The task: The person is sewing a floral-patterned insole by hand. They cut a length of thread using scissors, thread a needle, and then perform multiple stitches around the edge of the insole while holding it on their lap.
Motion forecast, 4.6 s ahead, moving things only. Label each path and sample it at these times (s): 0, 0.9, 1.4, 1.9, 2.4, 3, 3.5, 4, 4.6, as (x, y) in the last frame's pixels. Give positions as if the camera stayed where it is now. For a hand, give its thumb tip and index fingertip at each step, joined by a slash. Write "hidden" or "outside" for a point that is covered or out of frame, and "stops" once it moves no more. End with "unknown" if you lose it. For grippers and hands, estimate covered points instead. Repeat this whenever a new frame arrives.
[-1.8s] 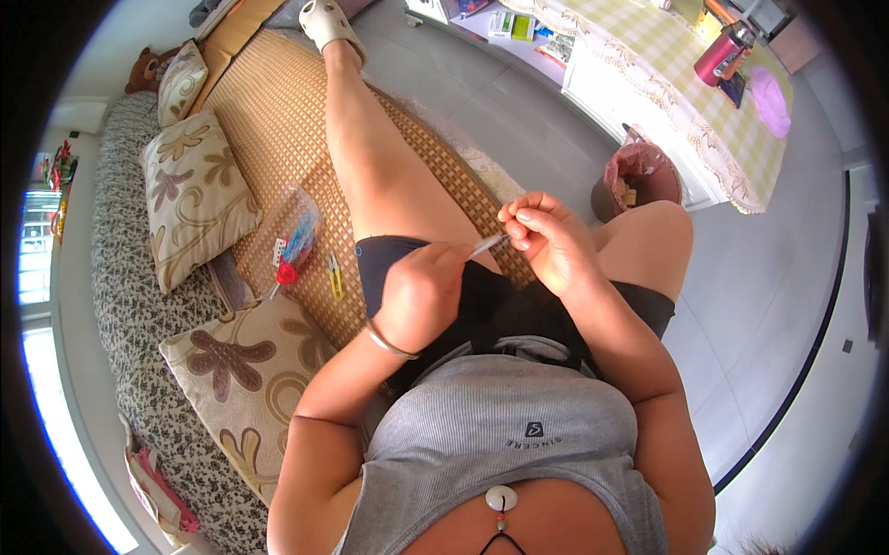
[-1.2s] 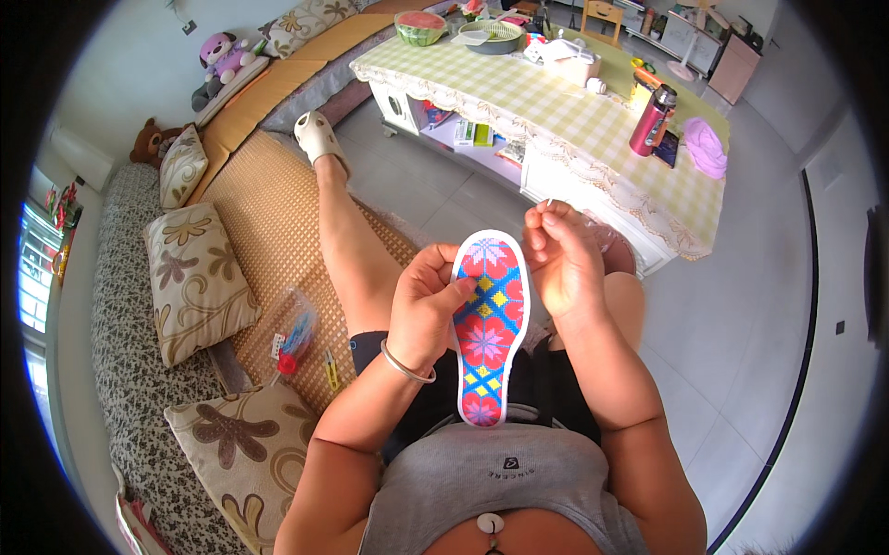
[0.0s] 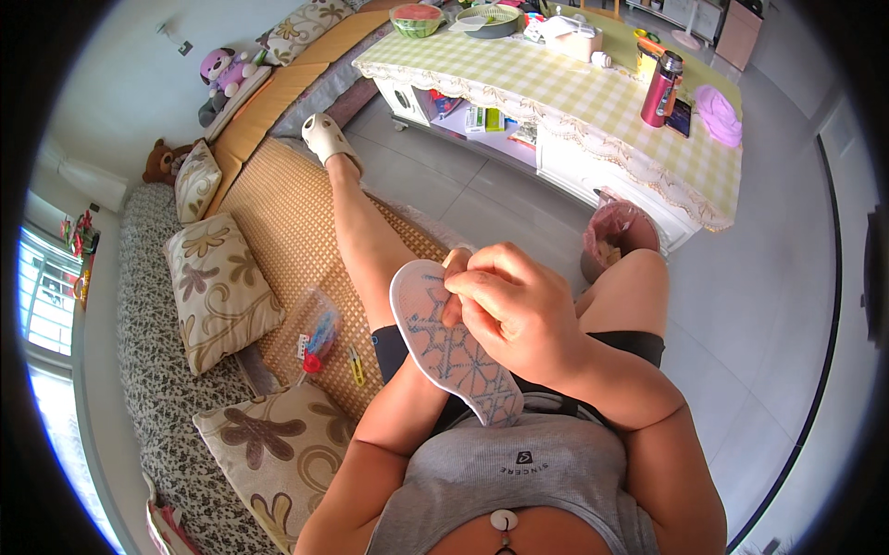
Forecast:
floral-patterned insole: (454, 347) (455, 349) (498, 327) (498, 323) (491, 323) stops
left hand: (449, 281)/(447, 294) (451, 280)/(448, 291) (483, 275)/(477, 276) (489, 281)/(479, 255) (482, 280)/(480, 257) (475, 281)/(467, 258) (472, 284)/(463, 257) (475, 283)/(464, 260) (478, 280)/(465, 257)
right hand: (470, 292)/(460, 285) (468, 291)/(455, 282) (509, 266)/(503, 255) (531, 235)/(524, 206) (538, 268)/(527, 260) (509, 277)/(504, 265) (506, 271)/(503, 261) (500, 280)/(504, 270) (495, 274)/(495, 263)

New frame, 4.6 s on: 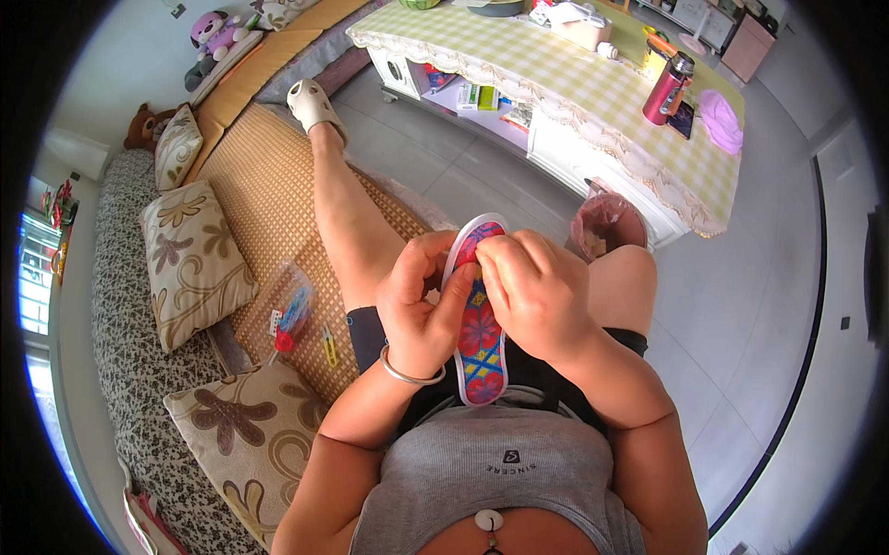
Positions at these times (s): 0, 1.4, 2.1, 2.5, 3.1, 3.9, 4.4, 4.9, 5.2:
floral-patterned insole: (478, 314) (468, 315) (433, 332) (429, 334) (465, 326) (457, 323) (459, 300) (464, 311) (464, 310)
sewing needle with thread: hidden hidden hidden hidden hidden hidden (506, 270) (468, 247) (469, 245)
left hand: (469, 267)/(457, 242) (461, 269)/(456, 237) (439, 264)/(451, 274) (436, 269)/(440, 283) (465, 267)/(467, 259) (461, 263)/(456, 251) (439, 250)/(431, 247) (448, 260)/(441, 251) (448, 263)/(439, 253)
right hand: (488, 263)/(490, 251) (565, 208)/(558, 206) (463, 281)/(459, 277) (461, 283)/(456, 279) (493, 257)/(484, 254) (485, 279)/(480, 262) (515, 283)/(513, 277) (485, 257)/(489, 250) (485, 256)/(489, 248)

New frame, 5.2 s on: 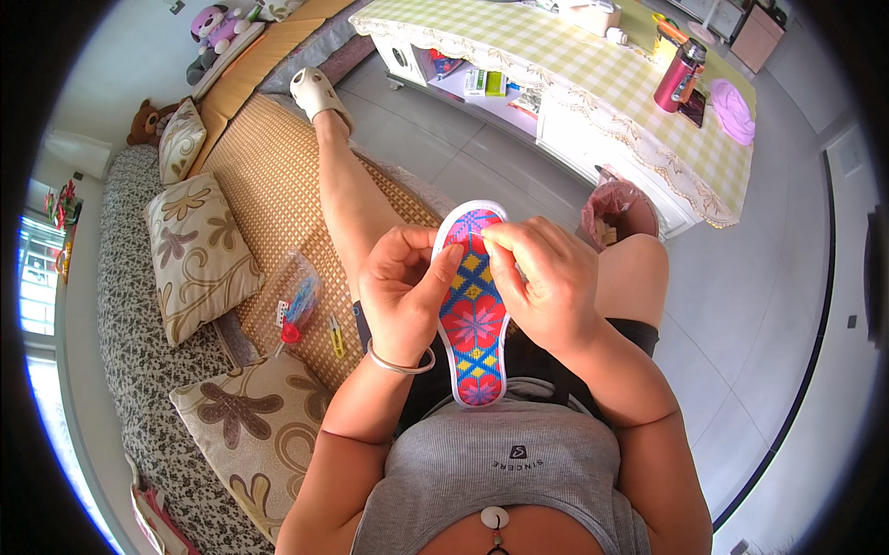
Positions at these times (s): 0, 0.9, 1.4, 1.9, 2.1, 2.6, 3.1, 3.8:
floral-patterned insole: (472, 302) (467, 295) (478, 298) (483, 307) (464, 315) (432, 322) stops
sewing needle with thread: (478, 234) hidden hidden (498, 244) hidden hidden hidden hidden
left hand: (455, 253)/(446, 242) (456, 255)/(446, 253) (459, 260)/(456, 243) (468, 274)/(466, 255) (446, 266)/(454, 246) (428, 258)/(453, 253) (430, 264)/(454, 255) (440, 268)/(458, 251)
right hand: (494, 245)/(498, 238) (489, 253)/(500, 251) (507, 240)/(492, 239) (514, 230)/(503, 234) (543, 217)/(529, 220) (466, 267)/(462, 260) stops

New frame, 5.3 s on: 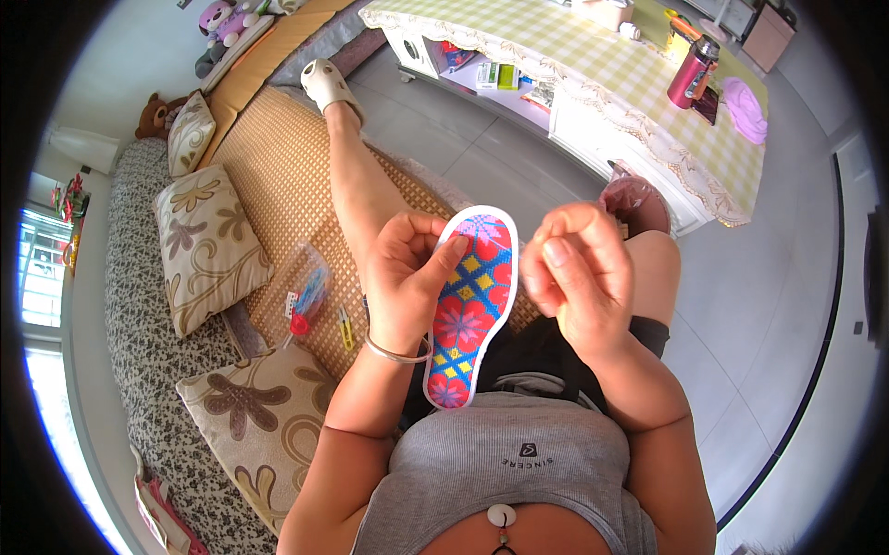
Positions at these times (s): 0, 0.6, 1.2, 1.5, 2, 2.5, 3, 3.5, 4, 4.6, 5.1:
floral-patterned insole: (468, 304) (468, 305) (469, 307) (465, 306) (473, 290) (481, 295) (485, 299) (446, 318) (445, 321) (468, 320) (462, 317)
left hand: (460, 242)/(451, 233) (457, 241)/(447, 233) (460, 245)/(450, 237) (463, 250)/(451, 237) (466, 253)/(456, 249) (466, 262)/(461, 243) (466, 269)/(461, 252) (427, 259)/(448, 246) (444, 253)/(460, 242) (465, 263)/(461, 250) (451, 262)/(456, 245)
right hand: (552, 250)/(540, 242) (502, 251)/(508, 249) (508, 252)/(506, 247) (508, 251)/(509, 248) (498, 244)/(501, 210) (507, 247)/(492, 251) (514, 234)/(503, 242) (504, 244)/(506, 244) (467, 271)/(462, 261) (497, 254)/(490, 245) (485, 259)/(488, 257)

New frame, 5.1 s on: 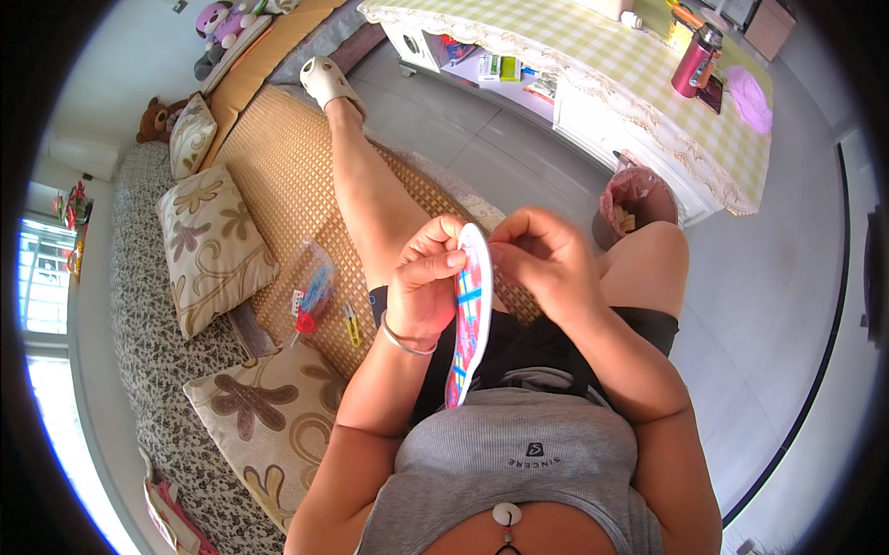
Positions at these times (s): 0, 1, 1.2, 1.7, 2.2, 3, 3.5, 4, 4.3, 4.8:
floral-patterned insole: (469, 312) (440, 320) (441, 320) (458, 319) (466, 292) (480, 291) (481, 290) (481, 294) (485, 294) (494, 297)
sewing needle with thread: hidden (455, 261) (456, 261) (474, 260) (486, 257) (509, 250) (483, 228) hidden hidden hidden
left hand: (458, 256)/(462, 239) (455, 253)/(466, 249) (458, 255)/(467, 250) (457, 261)/(463, 247) (455, 236)/(447, 225) (462, 242)/(456, 227) (457, 243)/(452, 227) (462, 251)/(453, 238) (469, 249)/(461, 239) (470, 254)/(463, 225)
right hand: (492, 253)/(495, 251) (465, 272)/(485, 269) (465, 273)/(485, 269) (484, 265)/(491, 266) (511, 217)/(504, 205) (526, 254)/(523, 244) (501, 240)/(506, 233) (494, 252)/(505, 248) (489, 257)/(489, 214) (515, 229)/(499, 231)

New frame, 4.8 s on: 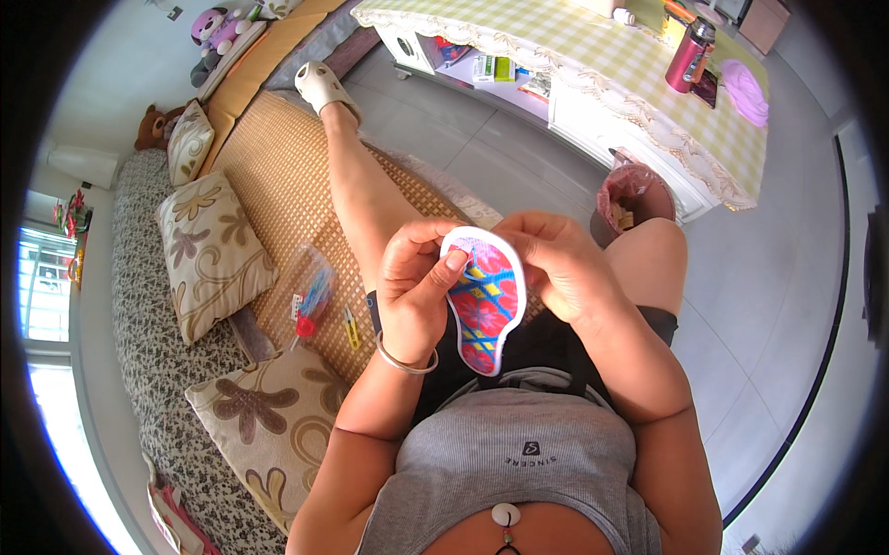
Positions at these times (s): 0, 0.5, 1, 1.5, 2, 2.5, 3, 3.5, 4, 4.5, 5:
floral-patterned insole: (485, 298) (489, 304) (477, 305) (447, 318) (447, 320) (448, 321) (485, 307) (487, 309) (459, 311) (440, 322) (440, 323)
sewing needle with thread: hidden hidden hidden hidden hidden hidden hidden hidden (457, 260) (443, 269) (440, 269)
left hand: (459, 257)/(452, 227) (471, 269)/(470, 245) (453, 259)/(459, 234) (429, 245)/(453, 229) (436, 249)/(454, 234) (443, 252)/(454, 237) (466, 256)/(462, 239) (474, 258)/(471, 245) (442, 249)/(451, 240) (447, 276)/(441, 256) (445, 264)/(440, 255)
right hand: (504, 230)/(489, 233) (510, 224)/(499, 234) (530, 207)/(524, 214) (471, 269)/(456, 253) (471, 281)/(452, 266) (468, 286)/(460, 273) (506, 244)/(496, 235) (502, 246)/(491, 241) (469, 265)/(478, 260) (461, 277)/(473, 275) (460, 276)/(469, 275)

